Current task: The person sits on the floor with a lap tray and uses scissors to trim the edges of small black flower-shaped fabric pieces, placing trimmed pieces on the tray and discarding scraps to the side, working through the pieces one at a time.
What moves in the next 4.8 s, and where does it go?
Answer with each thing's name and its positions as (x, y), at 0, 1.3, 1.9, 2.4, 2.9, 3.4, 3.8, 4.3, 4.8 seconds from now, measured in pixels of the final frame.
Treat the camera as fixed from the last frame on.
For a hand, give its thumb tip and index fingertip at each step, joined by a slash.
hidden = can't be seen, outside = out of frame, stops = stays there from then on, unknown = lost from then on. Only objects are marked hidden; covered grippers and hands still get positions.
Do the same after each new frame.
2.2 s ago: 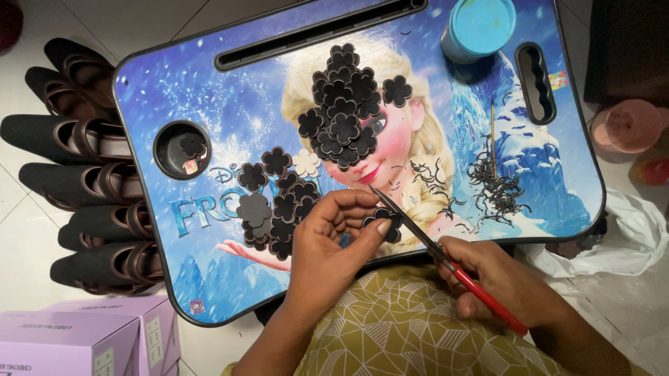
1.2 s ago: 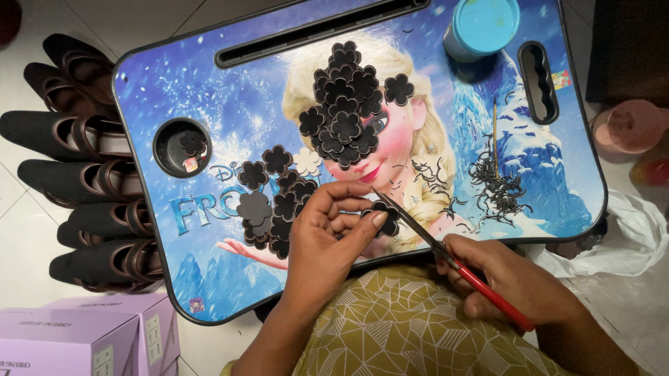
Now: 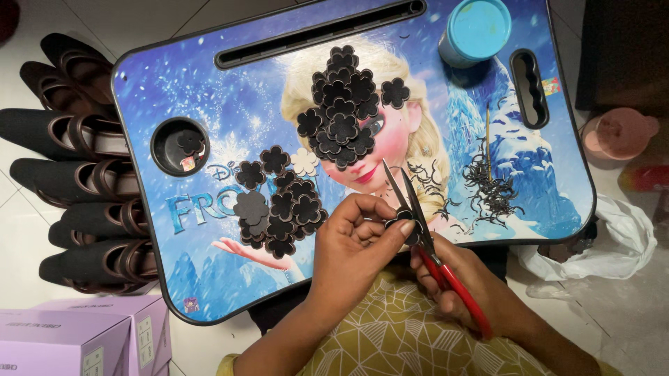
red-handled scissors: (425, 241) (428, 248) (432, 254) (432, 255) (433, 251) (427, 244) (426, 238) (426, 237) (432, 239)
black fabric flower piece: (403, 226) (386, 225) (379, 224) (374, 223) (376, 221) (386, 212) (397, 215) (400, 217) (389, 213)
left hand: (403, 226)/(390, 214) (389, 228)/(379, 209) (381, 224)/(370, 203) (375, 221)/(364, 205) (376, 219)/(362, 196) (389, 219)/(378, 202) (395, 220)/(380, 207) (398, 220)/(384, 210) (392, 218)/(383, 204)
right hand: (449, 299)/(414, 267) (454, 304)/(438, 280) (458, 312)/(450, 284) (455, 315)/(458, 284) (461, 307)/(449, 280) (450, 304)/(419, 274) (452, 306)/(411, 264) (445, 299)/(414, 266) (451, 299)/(419, 267)

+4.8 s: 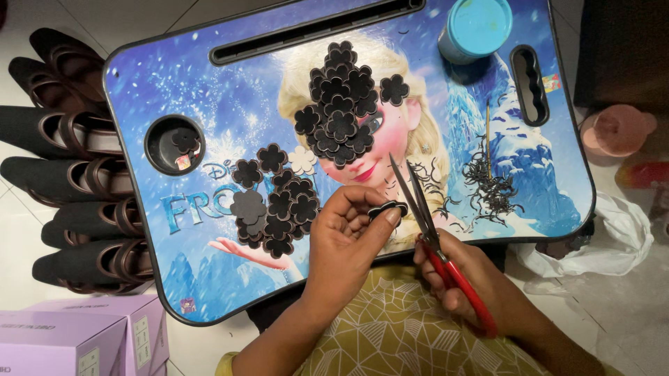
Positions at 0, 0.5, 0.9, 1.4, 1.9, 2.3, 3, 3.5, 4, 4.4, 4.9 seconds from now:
red-handled scissors: (431, 237) (427, 241) (428, 242) (429, 246) (427, 249) (426, 246) (428, 238) (442, 230) (464, 206) (467, 202) (466, 201)
black fabric flower piece: (388, 211) (390, 212) (390, 213) (383, 209) (382, 207) (382, 207) (406, 221) (391, 195) (371, 163) hidden hidden
left hand: (391, 216)/(382, 202) (396, 221)/(387, 200) (397, 221)/(386, 198) (388, 218)/(375, 190) (382, 215)/(367, 187) (384, 216)/(370, 191) (410, 227)/(400, 212) (383, 206)/(381, 189) (359, 171)/(362, 151) (271, 176)/(252, 149) (312, 217)/(298, 196)
right hand: (451, 297)/(417, 265) (444, 305)/(418, 267) (446, 304)/(425, 271) (451, 305)/(440, 280) (448, 308)/(442, 281) (447, 303)/(435, 280) (454, 299)/(411, 265) (469, 274)/(423, 255) (517, 227)/(445, 241) (522, 222)/(449, 241) (515, 219)/(450, 243)

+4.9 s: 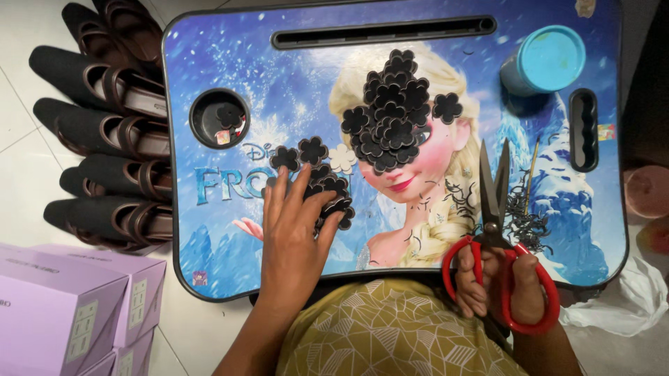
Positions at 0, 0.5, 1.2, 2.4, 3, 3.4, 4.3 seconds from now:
red-handled scissors: (491, 231) (484, 231) (467, 233) (447, 264) (447, 265) (446, 264) (495, 246)
left hand: (338, 216)/(329, 193) (389, 148)/(385, 119) (394, 148)/(398, 116) (423, 240)/(423, 225) (426, 238)/(425, 225) (425, 237)/(424, 224) (329, 128)/(313, 99)
right hand: (539, 259)/(466, 270) (528, 253)/(460, 268) (494, 259)/(446, 274) (460, 321)/(438, 297) (456, 323)/(440, 293) (459, 321)/(440, 295) (529, 280)/(469, 279)

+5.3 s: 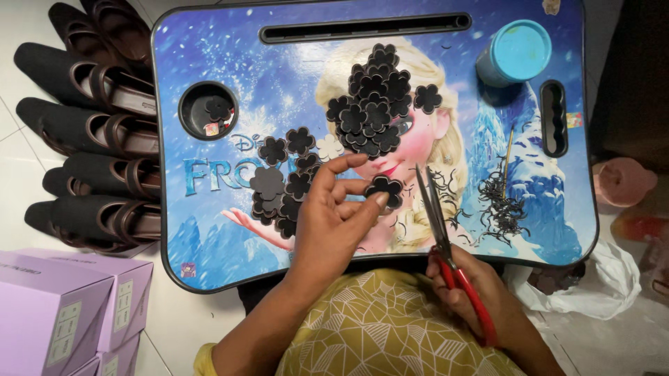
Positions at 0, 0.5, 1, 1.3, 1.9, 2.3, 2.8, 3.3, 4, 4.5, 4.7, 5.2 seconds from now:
red-handled scissors: (443, 247) (436, 250) (433, 260) (433, 256) (433, 257) (421, 267) (423, 264) (420, 264) (419, 266) (426, 264) stops
black fabric flower piece: (384, 192) (406, 215) (408, 224) (409, 227) (402, 224) (396, 228) (396, 228) (394, 229) (392, 229) (407, 243) (409, 248) (407, 250)
left hand: (381, 197)/(364, 161) (408, 221)/(398, 209) (408, 233)/(408, 213) (410, 234)/(405, 211) (406, 231)/(398, 215) (398, 237)/(393, 217) (398, 237)/(391, 219) (398, 238)/(391, 219) (394, 236)/(386, 220) (409, 249)/(404, 232) (412, 251)/(407, 237) (411, 254)/(406, 238)
right hand: (441, 290)/(433, 272) (449, 304)/(417, 274) (451, 313)/(415, 283) (445, 308)/(413, 276) (450, 312)/(409, 273) (438, 323)/(402, 285) (433, 320)/(408, 287) (435, 323)/(410, 292) (431, 324)/(419, 296) (444, 322)/(401, 275) (450, 326)/(400, 266) (455, 325)/(402, 277)

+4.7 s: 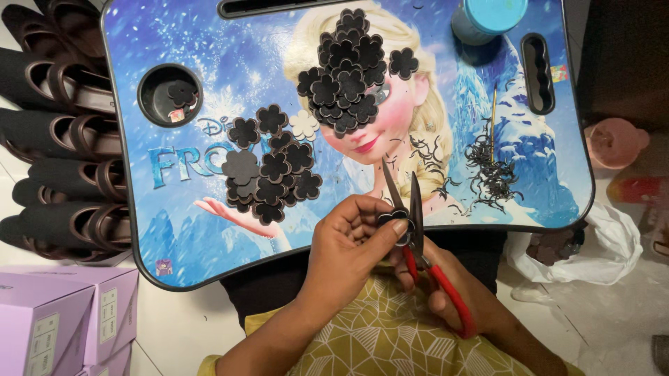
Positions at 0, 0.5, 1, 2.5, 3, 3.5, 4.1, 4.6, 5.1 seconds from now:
black fabric flower piece: (396, 225) (394, 227) (396, 232) (395, 234) (387, 231) (375, 228) (368, 219) (378, 222) (379, 224)
left hand: (399, 227)/(393, 214) (399, 230)/(392, 215) (399, 238)/(392, 220) (400, 235)/(396, 224) (390, 230)/(389, 219) (380, 226)/(377, 213) (371, 220)/(365, 197) (385, 232)/(373, 195) (386, 236)/(359, 175)
right hand: (443, 299)/(390, 247) (448, 297)/(393, 258) (444, 304)/(397, 263) (441, 300)/(400, 265) (441, 305)/(409, 275) (438, 307)/(419, 285) (427, 308)/(419, 285) (430, 308)/(407, 276) (432, 312)/(413, 279)

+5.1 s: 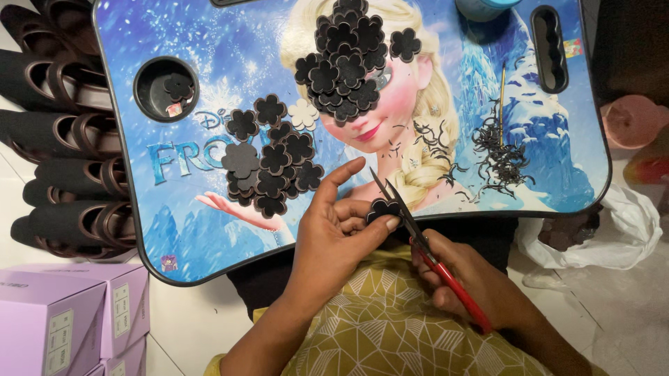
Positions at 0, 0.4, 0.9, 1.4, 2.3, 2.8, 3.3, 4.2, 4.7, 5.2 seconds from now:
left hand: (391, 225)/(363, 163) (387, 224)/(356, 162) (383, 218)/(358, 163) (401, 220)/(386, 191) (400, 218)/(391, 199) (399, 220)/(392, 200) (393, 221)/(386, 196) (378, 216)/(371, 189) (386, 213)/(369, 176) (394, 221)/(376, 178)
right hand: (440, 300)/(420, 268) (438, 302)/(427, 272) (437, 300)/(427, 272) (446, 287)/(403, 254) (436, 285)/(406, 254) (439, 286)/(403, 248) (439, 284)/(416, 264) (442, 290)/(426, 270) (436, 292)/(412, 266) (437, 290)/(411, 260)

